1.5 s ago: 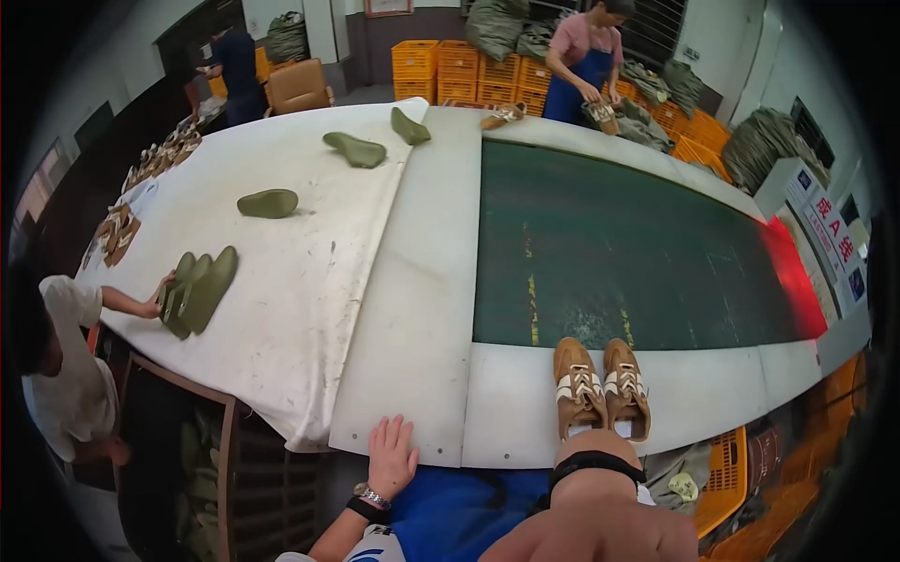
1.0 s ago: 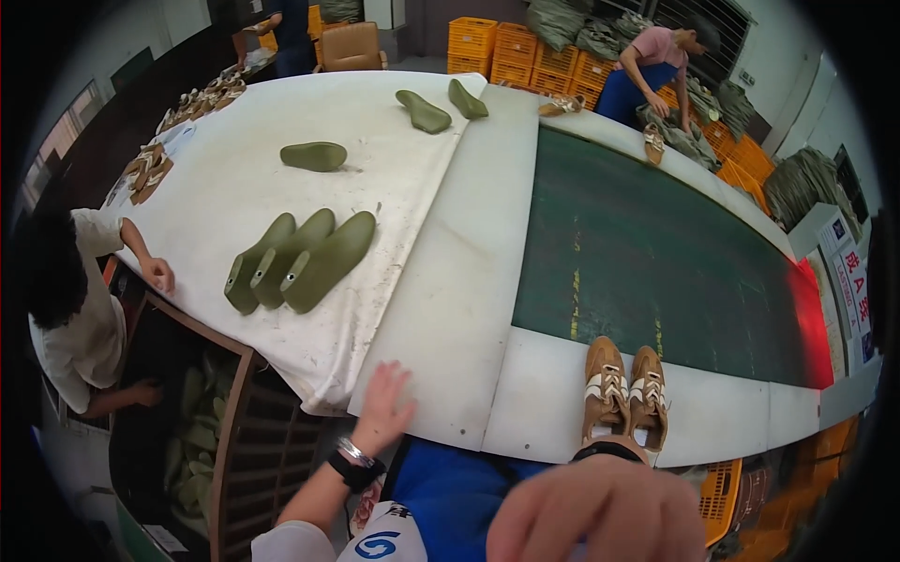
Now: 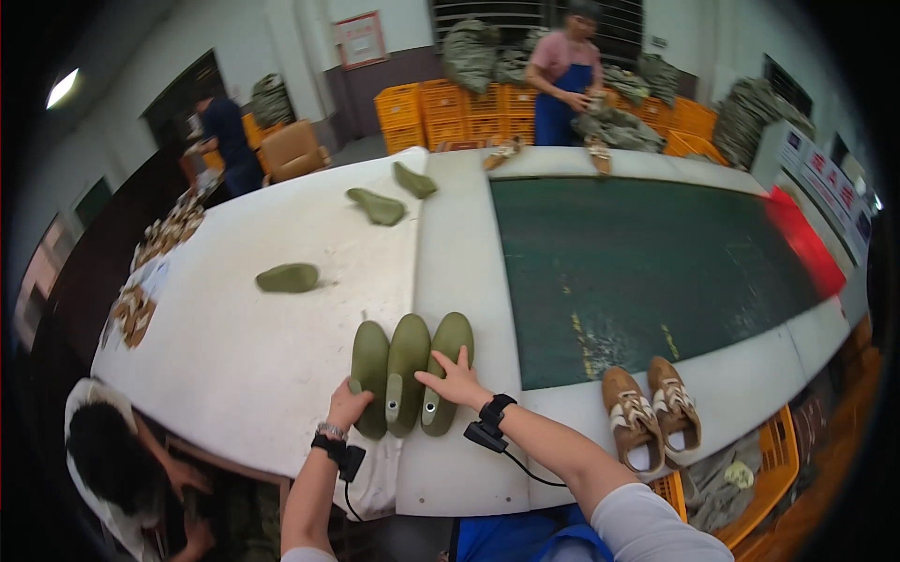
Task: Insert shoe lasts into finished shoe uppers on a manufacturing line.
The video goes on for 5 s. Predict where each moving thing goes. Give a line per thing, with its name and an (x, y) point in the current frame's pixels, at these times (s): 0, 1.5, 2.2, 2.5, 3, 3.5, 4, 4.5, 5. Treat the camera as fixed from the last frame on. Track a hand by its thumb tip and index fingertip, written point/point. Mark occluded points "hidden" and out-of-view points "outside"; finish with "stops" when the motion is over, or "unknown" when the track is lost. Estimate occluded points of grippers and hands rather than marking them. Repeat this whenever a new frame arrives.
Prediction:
green shoe last: (447, 368) (563, 315) (584, 308) (569, 354) (562, 391) (569, 397) (597, 301) (641, 301) (641, 301)
green shoe last: (406, 372) (513, 383) (508, 376) (502, 383) (502, 385) (519, 422) stops
green shoe last: (368, 374) (471, 389) (466, 387) (460, 396) stops
left hand: (368, 394)/(361, 382) (508, 437)/(497, 397) (519, 431)/(506, 395) (518, 430)/(502, 398) (522, 428)/(506, 401) (525, 433)/(504, 416) (521, 434)/(501, 416) stops
right hand: (418, 375)/(436, 352) (561, 341)/(554, 315) (580, 335)/(578, 304) (572, 359)/(571, 332) (545, 453)/(544, 414) (562, 437)/(577, 396) (600, 327)/(604, 300) (636, 378)/(631, 372) (631, 482)/(631, 467)

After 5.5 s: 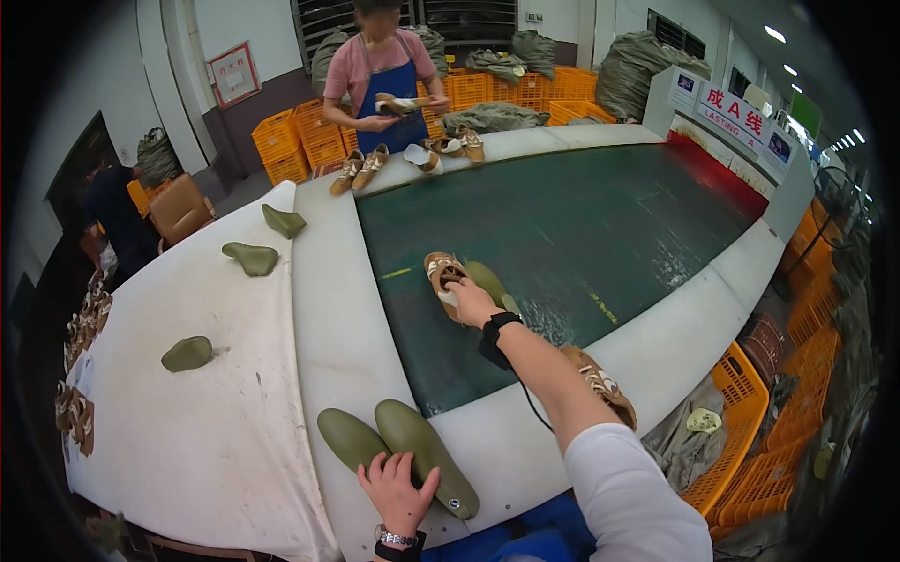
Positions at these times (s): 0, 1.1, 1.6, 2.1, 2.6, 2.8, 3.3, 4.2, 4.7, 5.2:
green shoe last: (425, 455) (491, 421) stops
green shoe last: (353, 441) (439, 425) (433, 431) stops
left hand: (433, 472)/(410, 458) (464, 464)/(427, 438) (478, 468)/(455, 444) stops
right hand: (459, 307)/(449, 294) (479, 478)/(473, 454) (463, 473)/(455, 451) (462, 472)/(457, 450) unknown

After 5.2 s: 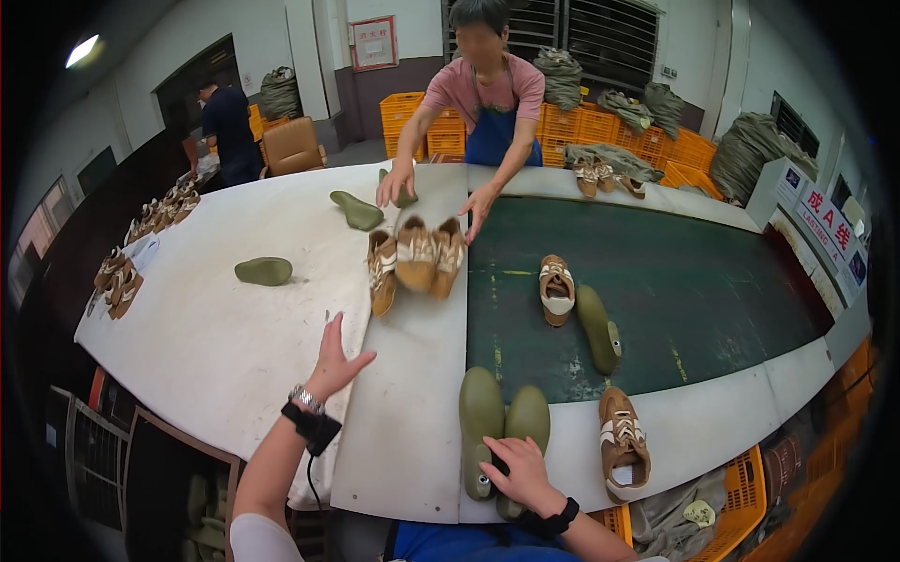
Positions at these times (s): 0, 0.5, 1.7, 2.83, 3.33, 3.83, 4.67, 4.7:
green shoe last: (526, 433) (526, 433) (520, 426) (502, 341) (490, 311) (506, 318) stops
green shoe last: (481, 429) (481, 429) (481, 429) (481, 429) (481, 429) (470, 417) (531, 444) (531, 444)
brown sneaker with white stripes: (381, 271) (326, 286) (388, 257) (342, 399) (342, 404) (359, 406) (450, 444) (450, 443)
brown sneaker with white stripes: (415, 256) (415, 256) (394, 283) (295, 421) (301, 426) (320, 423) (414, 413) (414, 413)
brown sneaker with white stripes: (447, 257) (447, 257) (433, 258) (373, 445) (370, 450) (381, 454) (457, 416) (457, 416)
left hand: (371, 355)/(338, 314) (371, 273)/(338, 257) (436, 282)/(407, 272) (342, 461)/(334, 440) (342, 465)/(347, 435) (344, 459)/(344, 438) (400, 441)/(418, 434) (399, 441)/(419, 432)
right hand: (482, 466)/(486, 440) (487, 475)/(491, 448) (475, 483)/(482, 453) (512, 340)/(523, 323) (483, 348)/(491, 316) (451, 478)/(449, 458) (471, 488)/(462, 467) (474, 488)/(463, 468)

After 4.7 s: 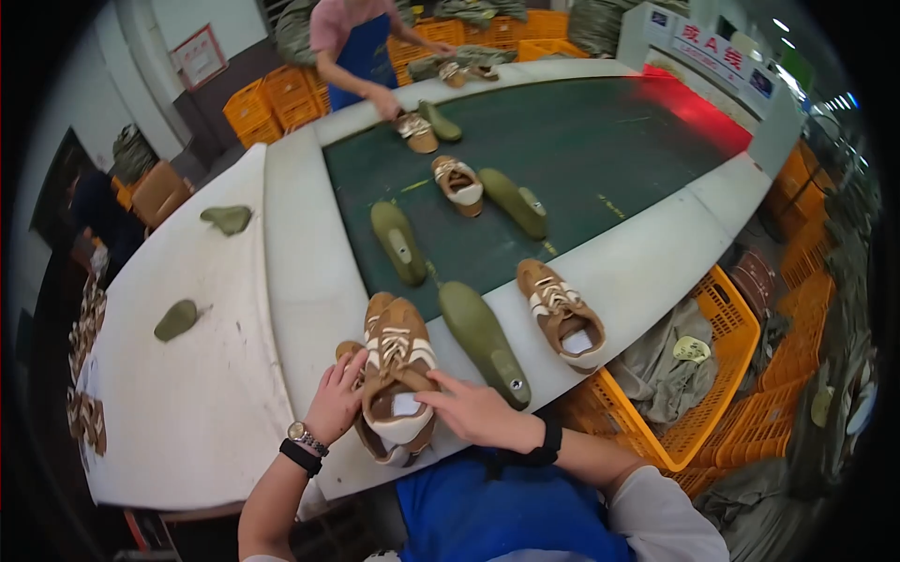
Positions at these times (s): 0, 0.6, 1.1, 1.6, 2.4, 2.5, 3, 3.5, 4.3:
brown sneaker with white stripes: (398, 379) (388, 371) (389, 367) (399, 379) (366, 387) (365, 384) (367, 260) (368, 218) (368, 218)
brown sneaker with white stripes: (349, 355) (349, 355) (349, 355) (349, 355) (353, 383) (353, 386) (355, 400) (360, 396) (363, 397)
left hand: (360, 403)/(372, 385) (383, 418)/(351, 386) (388, 409)/(378, 388) (365, 406)/(338, 372) (340, 426)/(345, 402) (344, 423)/(341, 394) (396, 455)/(378, 426) (403, 456)/(402, 440) (413, 457)/(396, 434)
right hand: (447, 412)/(424, 397) (457, 416)/(442, 414) (419, 404)/(402, 383) (427, 407)/(409, 407) (403, 457)/(389, 433) (412, 472)/(400, 450) (383, 279)/(381, 260) (404, 250)/(385, 238) (447, 375)/(428, 363)

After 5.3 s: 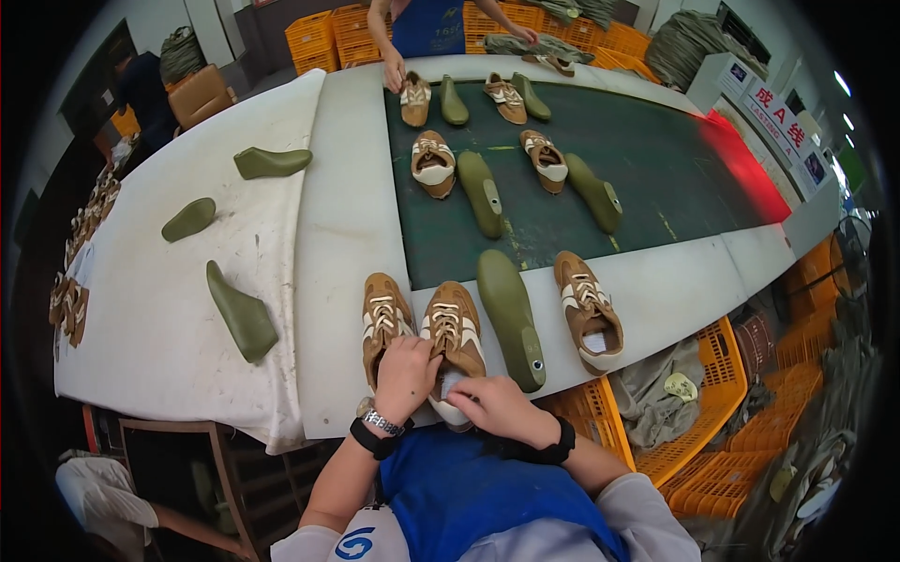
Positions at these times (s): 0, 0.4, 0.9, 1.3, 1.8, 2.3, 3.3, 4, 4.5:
green shoe last: (510, 318) (510, 318) (510, 318) (510, 318) (510, 318) (490, 300) (500, 309) (497, 307) (518, 307)
brown sneaker with white stripes: (384, 323) (384, 323) (384, 323) (384, 323) (384, 341) (384, 343) (373, 346) stops
brown sneaker with white stripes: (453, 348) (457, 348) (448, 338) (446, 344) (437, 316) (436, 337) stops
green shoe last: (242, 312) (242, 312) (242, 312) (242, 312) (242, 312) (242, 312) (222, 307) (280, 328) (332, 292)
left hand: (436, 359)/(430, 343) (432, 362)/(431, 346) (417, 358)/(426, 332) (423, 383)/(441, 371) (367, 359)/(362, 334) (388, 372)/(364, 338) (280, 335)/(242, 307) (277, 347)/(268, 334) (150, 367)/(134, 363)
right hand: (451, 398)/(448, 382) (453, 369)/(448, 352) (465, 363)/(462, 339) (476, 348)/(485, 319) (432, 356)/(422, 335) (489, 352)/(492, 320) (524, 359)/(530, 308) (526, 357)/(532, 307) (549, 361)/(557, 314)

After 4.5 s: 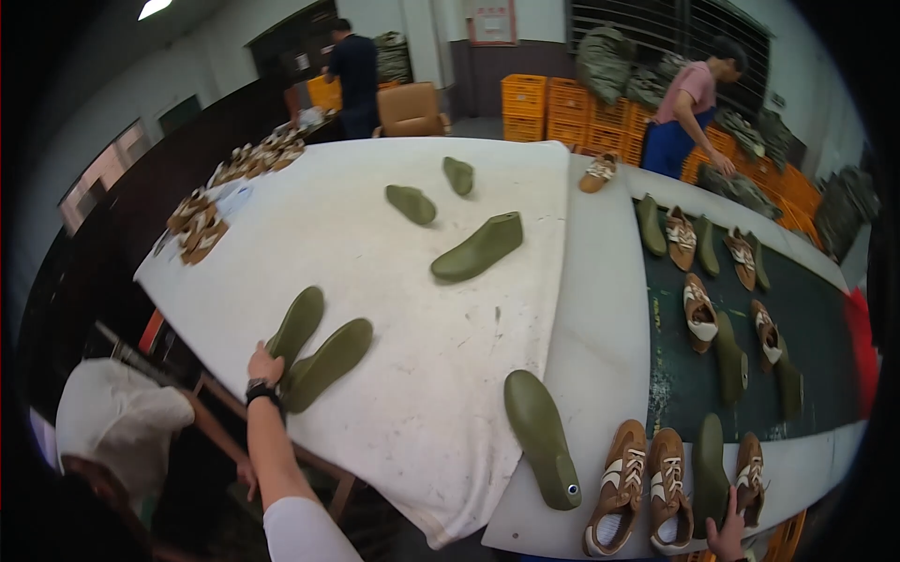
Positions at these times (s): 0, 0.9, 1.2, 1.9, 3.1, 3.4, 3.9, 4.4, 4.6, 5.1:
green shoe last: (710, 472) (704, 464) (704, 459) (701, 459) (656, 363) stops
brown sneaker with white stripes: (617, 486) (617, 486) (617, 486) (617, 486) (605, 477) (612, 475) (645, 478) stops
brown sneaker with white stripes: (669, 490) (669, 490) (669, 490) (669, 490) (669, 490) (663, 488) (699, 484) (688, 481) stops
green shoe last: (541, 437) (541, 437) (541, 437) (541, 437) (541, 437) (541, 437) (541, 437) (597, 432) (605, 446) (605, 446)
green shoe last: (294, 330) (327, 353) (412, 370) (486, 398) stops
green shoe last: (329, 364) (362, 384) (462, 383) (553, 402) stops
brown sneaker with white stripes: hidden hidden hidden hidden hidden hidden (618, 296) (618, 296) (618, 296) (579, 279)
left hand: (277, 359)/(257, 342) (330, 392)/(306, 365) (414, 411)/(379, 381) (559, 500)/(551, 458) (592, 525)/(596, 489) (600, 526)/(606, 487) (610, 499)/(624, 457) (583, 462)/(589, 427) (586, 394)/(581, 360) (522, 310)/(523, 296)
right hand: (710, 523)/(736, 486) (694, 522)/(724, 483) (687, 510)/(716, 470) (685, 507)/(711, 469) (659, 411)/(670, 372) (656, 525)/(661, 487) (687, 536)/(709, 504) (712, 520)/(726, 500) (720, 512)/(732, 494) (728, 522)/(738, 507)

